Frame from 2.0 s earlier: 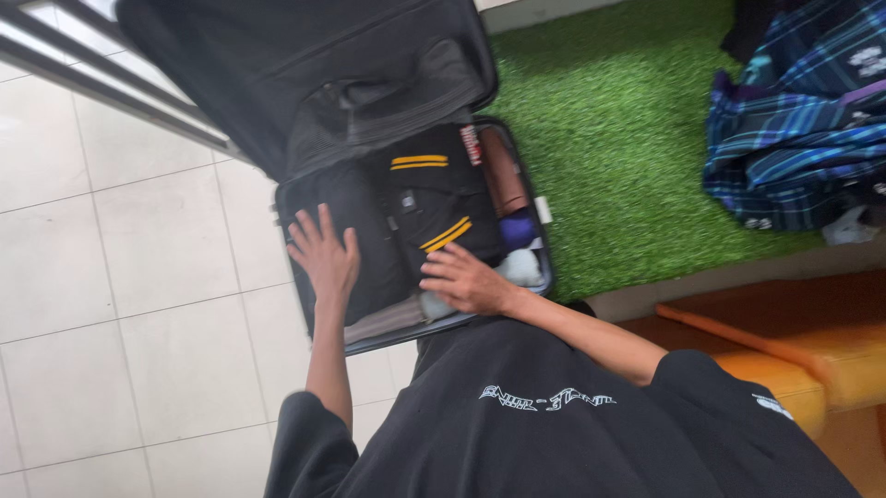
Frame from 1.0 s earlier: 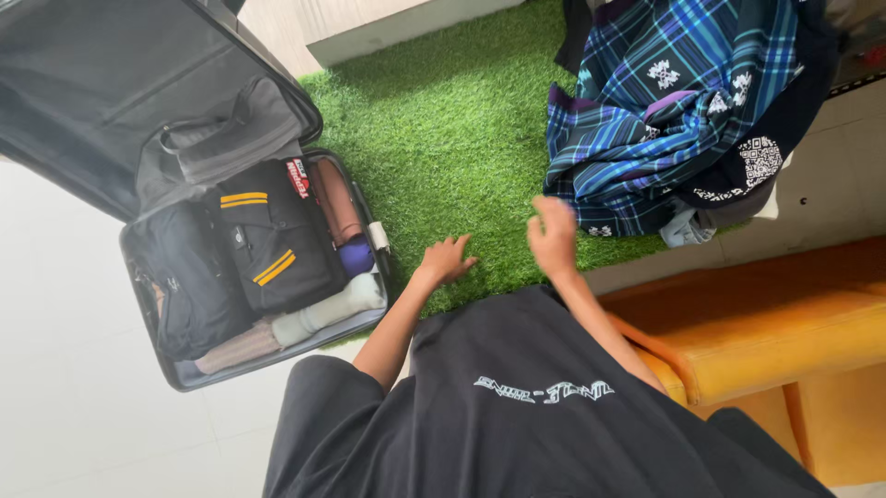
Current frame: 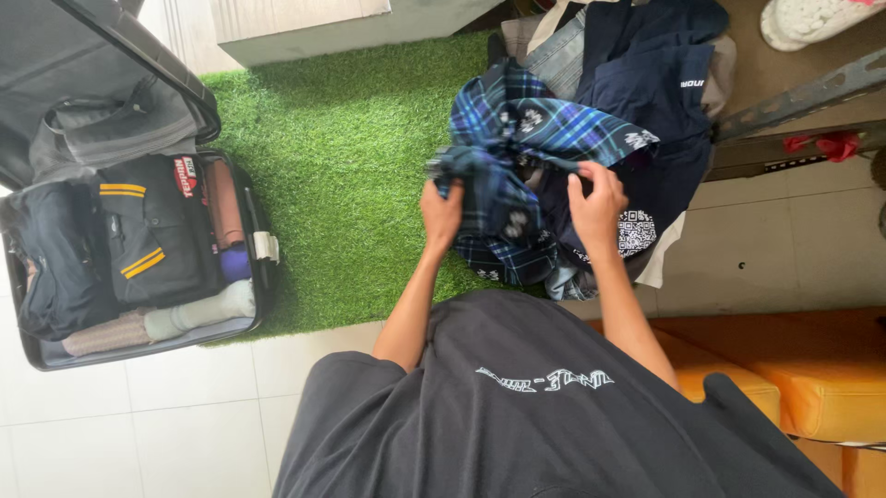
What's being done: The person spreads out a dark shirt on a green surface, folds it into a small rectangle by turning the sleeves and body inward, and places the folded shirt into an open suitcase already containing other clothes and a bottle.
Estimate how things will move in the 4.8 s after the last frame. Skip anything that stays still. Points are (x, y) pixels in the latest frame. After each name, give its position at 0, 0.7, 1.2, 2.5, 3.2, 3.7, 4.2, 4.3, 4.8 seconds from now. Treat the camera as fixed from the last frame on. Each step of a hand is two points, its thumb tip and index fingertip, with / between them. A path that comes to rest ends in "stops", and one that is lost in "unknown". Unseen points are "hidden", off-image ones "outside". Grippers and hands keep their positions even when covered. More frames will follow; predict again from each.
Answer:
navy T-shirt with white print: (651, 138) (585, 66) (359, 165) (293, 117) (320, 176) (365, 99) (386, 244) (375, 225) (382, 172)
blue plaid garment: (519, 166) (554, 187) (565, 133) stops
left hand: (458, 179)/(449, 178) (626, 161)/(618, 132) (326, 184)/(350, 168) (185, 19)/(170, 1) (271, 109)/(260, 65) (303, 143)/(293, 120) (303, 250)/(312, 228) (299, 199)/(301, 172) (328, 188)/(317, 181)
right hand: (563, 178)/(577, 161) outside (360, 137)/(376, 139) (354, 120)/(340, 86) (336, 130)/(313, 60) outside (452, 227)/(449, 204) (439, 176)/(445, 162) (442, 152)/(454, 154)

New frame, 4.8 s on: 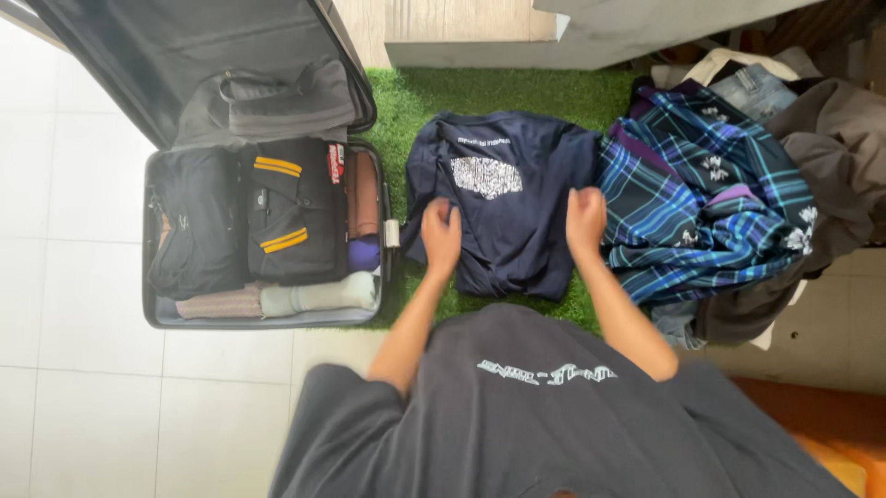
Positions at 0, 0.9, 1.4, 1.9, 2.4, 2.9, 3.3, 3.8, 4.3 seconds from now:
navy T-shirt with white print: (507, 205) (501, 236) (502, 254) (500, 199) (504, 190) (509, 208) (493, 208) (502, 221) (506, 244)
left hand: (453, 212)/(441, 204) (455, 275)/(461, 279) (443, 166)/(434, 153) (427, 110)/(415, 106) (467, 181)/(459, 164) (485, 298)/(470, 283) (432, 287)/(413, 275) (408, 312)/(398, 300) (465, 190)/(463, 180)
right hand: (571, 196)/(581, 199) (568, 278)/(561, 281) (555, 182)/(570, 168) (574, 113)/(585, 109) (526, 159)/(530, 141) (527, 317)/(535, 316) (543, 294)/(566, 290) (592, 313)/(613, 300) (542, 194)/(544, 184)

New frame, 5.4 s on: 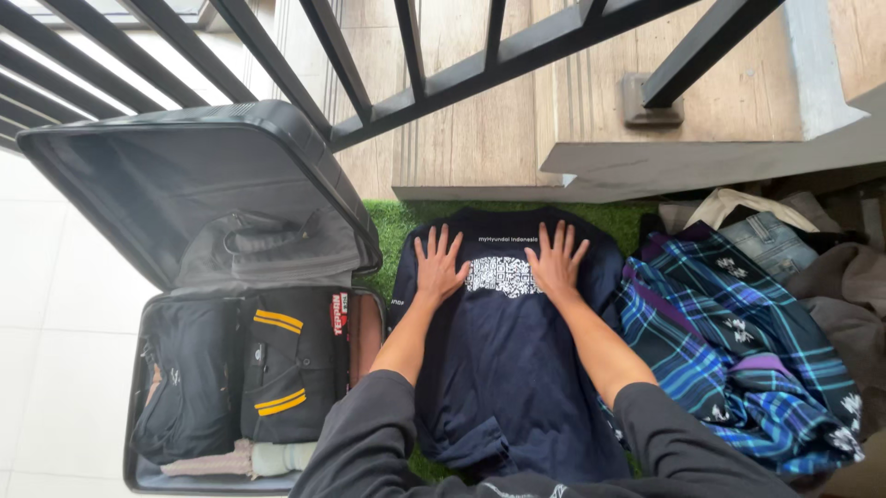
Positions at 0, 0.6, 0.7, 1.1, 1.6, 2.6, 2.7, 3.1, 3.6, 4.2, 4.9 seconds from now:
navy T-shirt with white print: (505, 339) (505, 340) (505, 337) (500, 320) (495, 311) (501, 326) (502, 325) (499, 323) (494, 321) (489, 322) (501, 350)
left hand: (471, 266)/(458, 234) (472, 290)/(457, 258) (476, 298)/(459, 264) (472, 336)/(463, 310) (433, 409)/(400, 394) (489, 447)/(486, 422) (521, 443)/(522, 409) (534, 472)/(533, 405) (447, 201)/(434, 190) (459, 255)/(442, 224) (471, 383)/(456, 352)
right hand: (520, 255)/(533, 227) (512, 281)/(521, 254) (515, 286)/(523, 259) (514, 322)/(522, 297) (563, 408)/(580, 399) (585, 397)/(596, 382) (584, 344)/(591, 331) (622, 268)/(633, 254) (549, 214)/(560, 201) (512, 249)/(526, 224) (561, 371)/(560, 358)

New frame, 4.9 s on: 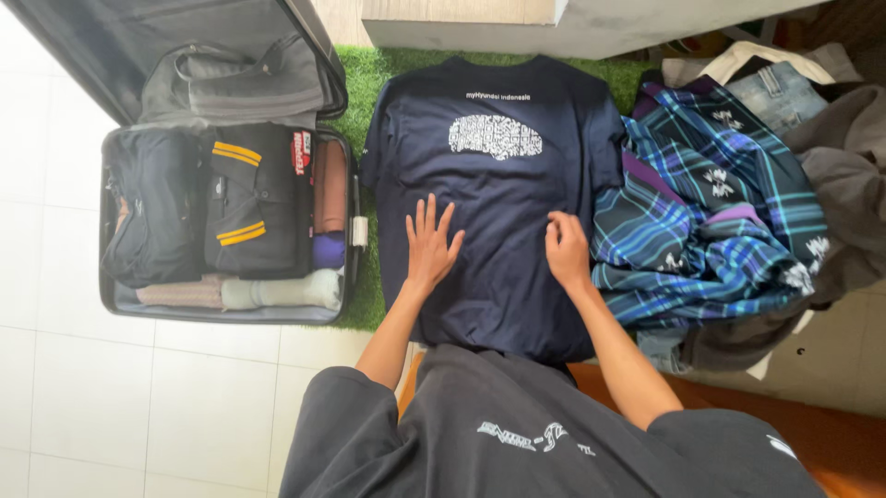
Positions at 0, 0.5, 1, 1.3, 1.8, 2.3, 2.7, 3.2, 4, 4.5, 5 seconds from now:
navy T-shirt with white print: (491, 205) (496, 196) (502, 194) (513, 193) (503, 194) (486, 192) (490, 189) (483, 198) (481, 182) (475, 175) (493, 186)
left hand: (460, 234)/(445, 203) (438, 269)/(418, 230) (413, 295)/(384, 281) (403, 293)/(390, 283) (518, 280)/(520, 268) (593, 255)/(576, 213) (585, 246)/(592, 212) (417, 119)/(404, 98) (355, 107)/(346, 84) (374, 178)/(366, 162) (402, 292)/(387, 274)
right hand: (552, 226)/(552, 214) (532, 274)/(543, 246) (574, 303)/(604, 295) (602, 303)/(621, 307) (599, 196)/(609, 184) (643, 86)/(651, 90) (638, 91)/(649, 86) (503, 124)/(506, 106) (392, 134)/(394, 123) (376, 107)/(381, 112) (448, 88)/(449, 67)

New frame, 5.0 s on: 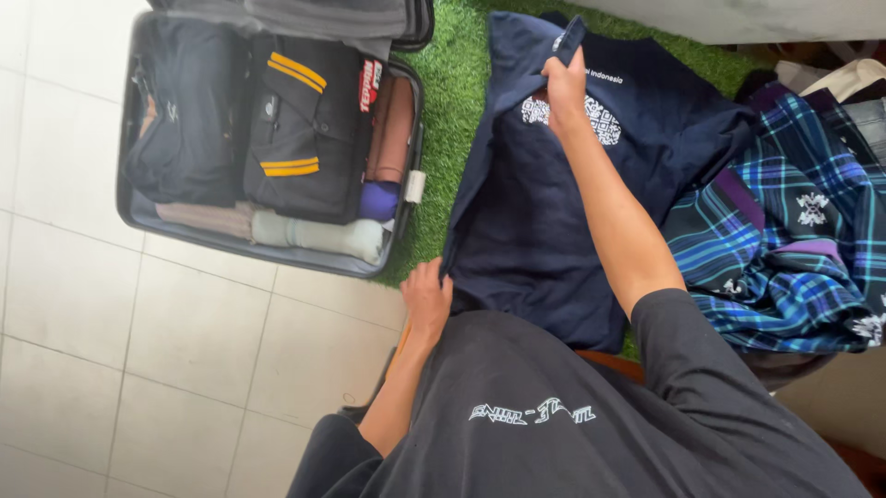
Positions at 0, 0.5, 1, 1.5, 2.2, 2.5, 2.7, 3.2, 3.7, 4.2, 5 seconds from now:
navy T-shirt with white print: (568, 187) (590, 192) (594, 204) (593, 190) (596, 192) (597, 201) (597, 203) (601, 218) (603, 228) (600, 220) (614, 210)
left hand: (448, 277)/(437, 256) (526, 286)/(508, 263) (534, 44)/(523, 40) (536, 32)/(523, 21) (537, 87)/(539, 50) (526, 138)/(514, 106) (497, 258)/(483, 237) (501, 350)/(475, 314) (497, 341)/(486, 336) (485, 349)/(472, 341) (552, 248)/(548, 240)
right hand: (547, 67)/(554, 43) (619, 109)/(637, 94) (569, 73)/(580, 56) (559, 86)/(574, 63) (527, 143)/(545, 110) (554, 210)/(566, 196) (531, 255)/(543, 249) (515, 302)/(526, 305) (515, 335)/(516, 331) (509, 342)/(519, 330) (565, 269)/(570, 261)

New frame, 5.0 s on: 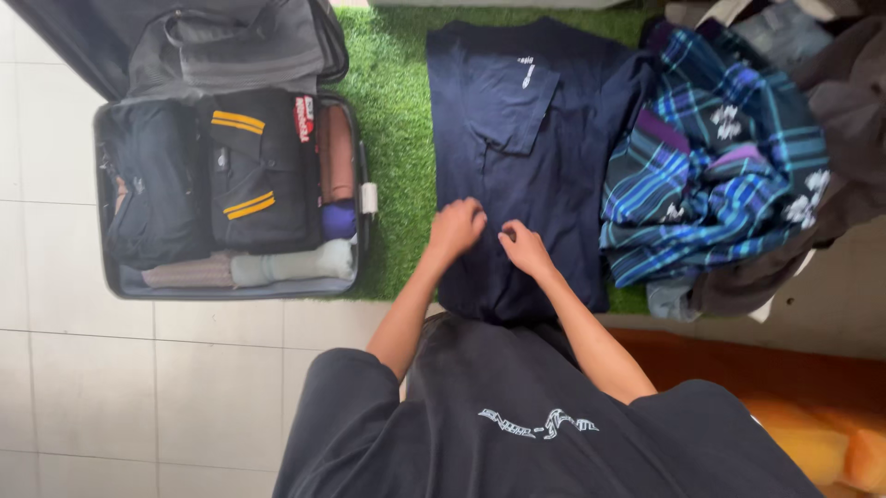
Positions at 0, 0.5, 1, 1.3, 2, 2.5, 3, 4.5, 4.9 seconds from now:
navy T-shirt with white print: (523, 169) (520, 166) (511, 154) (518, 161) (512, 149) (515, 151) (519, 148) (528, 171) (532, 177)
left hand: (481, 217)/(476, 211) (460, 78)/(448, 43) (460, 79)/(451, 44) (462, 84)/(456, 47) (437, 69)/(440, 54) (441, 61)/(431, 47) (444, 71)/(436, 38) (475, 201)/(478, 173) (468, 212)/(459, 186)
right hand: (501, 235)/(506, 227) (469, 104)/(478, 69) (472, 88)/(481, 59) (488, 102)/(505, 70) (462, 132)/(459, 119) (469, 140)/(473, 129) (458, 135)/(471, 104) (445, 268)/(456, 238) (465, 288)/(468, 261)

